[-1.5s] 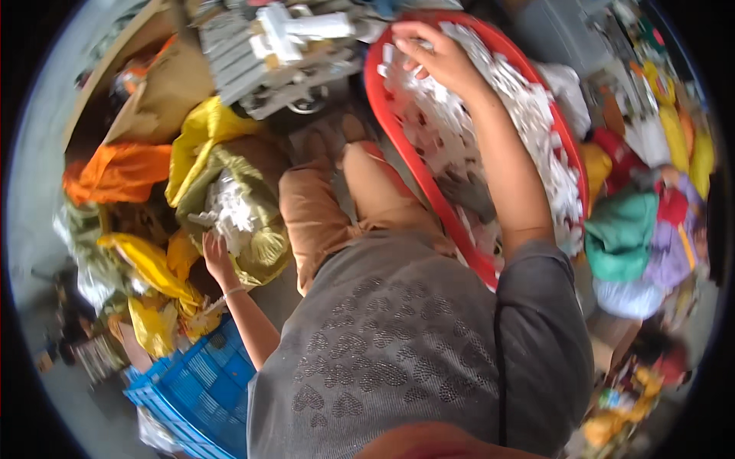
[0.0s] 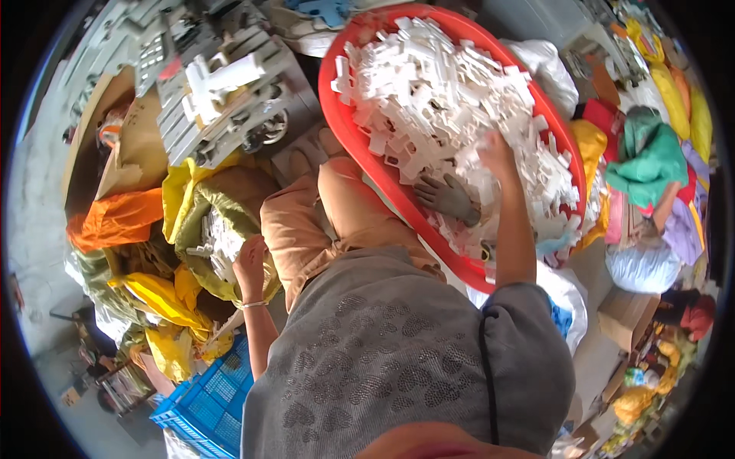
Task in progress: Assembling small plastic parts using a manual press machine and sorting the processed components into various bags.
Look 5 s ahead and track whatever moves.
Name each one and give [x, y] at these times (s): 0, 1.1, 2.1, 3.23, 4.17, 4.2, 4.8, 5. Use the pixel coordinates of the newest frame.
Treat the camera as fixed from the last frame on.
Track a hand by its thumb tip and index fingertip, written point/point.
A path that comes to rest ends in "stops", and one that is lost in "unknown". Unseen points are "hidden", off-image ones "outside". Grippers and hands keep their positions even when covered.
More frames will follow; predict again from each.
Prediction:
white plastic toy gun shell: [216, 80] [216, 80] [216, 80] [208, 244] [215, 247] stops
white plastic toy gun shell: hidden [424, 128] [392, 135] [258, 52] hidden hidden [225, 81] [225, 81]
olive green woven sack: [227, 239] [227, 239] [227, 239] [227, 239] [234, 257] [233, 258] [225, 252] [225, 252]
left hand: [260, 243]/[260, 237] [189, 132]/[177, 121] [194, 144]/[185, 131] [209, 263]/[193, 263] [241, 342]/[242, 336] [234, 344]/[237, 337] [196, 311]/[208, 301] [192, 285]/[205, 276]
right hand: [479, 151]/[486, 136] [440, 161]/[433, 139] [414, 167]/[400, 142] [286, 50]/[275, 38] [406, 198]/[402, 196] [415, 189]/[412, 187] [408, 166]/[405, 157] [438, 168]/[437, 155]

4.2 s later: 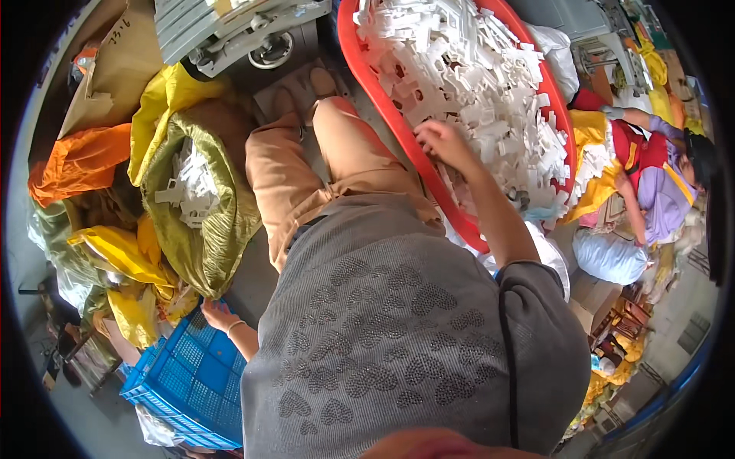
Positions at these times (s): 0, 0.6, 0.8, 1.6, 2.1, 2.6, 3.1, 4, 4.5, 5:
white plastic toy gun shell: hidden outside outside outside [177, 196] [185, 188] [185, 188] hidden hidden hidden
white plastic toy gun shell: hidden hidden [427, 113] [452, 25] outside outside outside outside outside [179, 197]
white plastic toy gun shell: hidden hidden hidden hidden hidden hidden hidden [488, 79] outside outside
left hand: [204, 304]/[206, 295] [163, 267]/[177, 253] [160, 234]/[176, 222] [224, 1]/outside [166, 214]/[155, 210] [210, 176]/[226, 172] [281, 211]/[268, 222] [187, 46]/[181, 40] [200, 18]/[181, 1] [179, 222]/[173, 220]
right hand: [421, 135]/[416, 133] [409, 113]/[406, 103] [440, 119]/[442, 105] [473, 59]/[468, 38] outside outside [493, 127]/[496, 125] [506, 99]/[491, 91] [435, 2]/outside outside

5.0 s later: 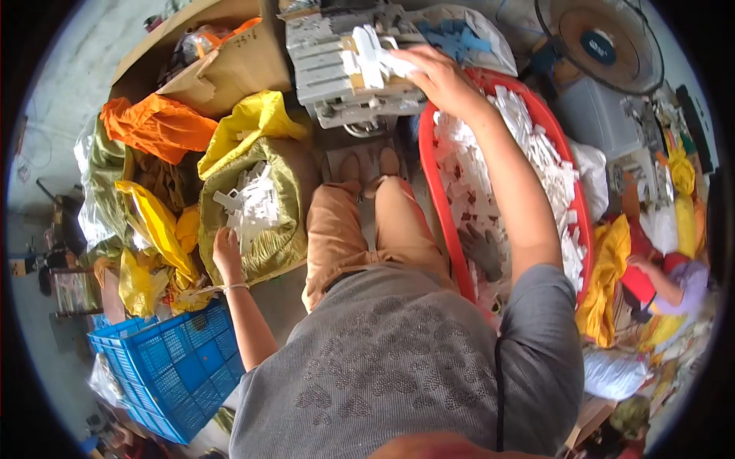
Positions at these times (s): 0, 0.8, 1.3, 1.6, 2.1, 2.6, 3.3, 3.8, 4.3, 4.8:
white plastic toy gun shell: [241, 209] [262, 204] hidden hidden hidden hidden hidden hidden hidden hidden
white plastic toy gun shell: [378, 59] [375, 59] [375, 59] [375, 59] [377, 61] [255, 125] [257, 201] hidden hidden hidden
white plastic toy gun shell: hidden hidden hidden [514, 237] [523, 166] [382, 57] [374, 54] stops
grey work glove: [482, 251] [482, 251] [482, 251] [482, 251] [482, 251] [482, 251] [482, 251] [492, 235] [464, 224] [464, 224]
grey work glove with yellow cuff: [515, 302] [515, 302] [515, 302] [515, 302] [515, 302] [515, 302] [515, 302] [515, 302] [530, 302] [507, 252]
left hand: [231, 230]/[226, 226] [303, 212]/[303, 211] [294, 178]/[295, 172] [291, 110]/[299, 116] [346, 69]/[340, 48] [244, 160]/[231, 146] [239, 221]/[249, 220] [364, 223]/[367, 217] [418, 239]/[422, 235] [463, 264]/[475, 255]
right hand: [411, 72]/[398, 51] [511, 227]/[505, 206] [532, 223]/[535, 211] [526, 241]/[526, 227] [538, 187]/[539, 172] [420, 67]/[414, 52] [499, 240]/[502, 234] [501, 249]/[509, 238] [490, 303]/[503, 305] [466, 248]/[471, 241]

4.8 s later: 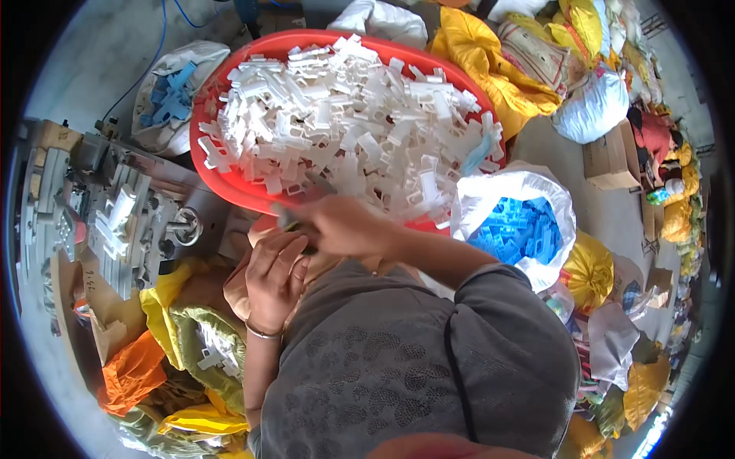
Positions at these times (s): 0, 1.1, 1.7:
grey work glove with yellow cuff: [294, 223] [191, 245] [201, 237]
left hand: [304, 256]/[300, 241] [207, 242]/[206, 224] [218, 216]/[214, 202]
right hand: [307, 232]/[306, 220] [243, 273]/[247, 266] [250, 281]/[256, 272]

